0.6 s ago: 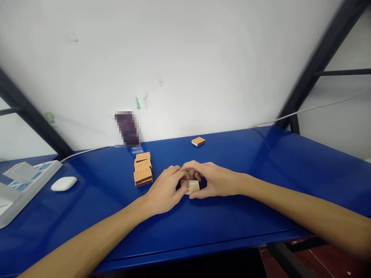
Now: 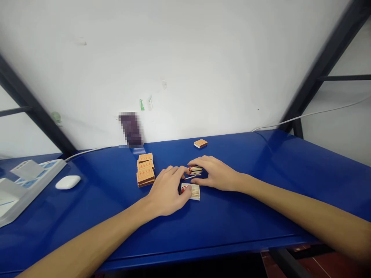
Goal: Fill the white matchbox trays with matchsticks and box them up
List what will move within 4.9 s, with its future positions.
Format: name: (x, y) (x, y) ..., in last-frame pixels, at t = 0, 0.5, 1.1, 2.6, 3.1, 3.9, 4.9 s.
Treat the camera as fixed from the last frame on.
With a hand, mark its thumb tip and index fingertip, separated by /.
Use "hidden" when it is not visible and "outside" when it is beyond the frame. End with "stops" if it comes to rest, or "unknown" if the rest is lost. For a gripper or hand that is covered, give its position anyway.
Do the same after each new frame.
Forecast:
white matchbox tray with matches: (191, 192) (190, 192) (190, 192) (189, 184) (189, 185) stops
small bunch of red-tipped matchsticks: (195, 170) (196, 171) (198, 171) (199, 166) (194, 179) (192, 184) (193, 185)
left hand: (188, 186)/(189, 176) (187, 194)/(198, 179) (186, 199)/(199, 178) (189, 192)/(193, 170) (190, 192)/(193, 173) (194, 195)/(197, 173) (195, 195)/(196, 186)
right hand: (191, 181)/(187, 167) (192, 177)/(189, 171) (196, 173)/(193, 174) (197, 167)/(192, 169) (195, 181)/(189, 183) (190, 188)/(189, 191) (193, 187)/(199, 190)

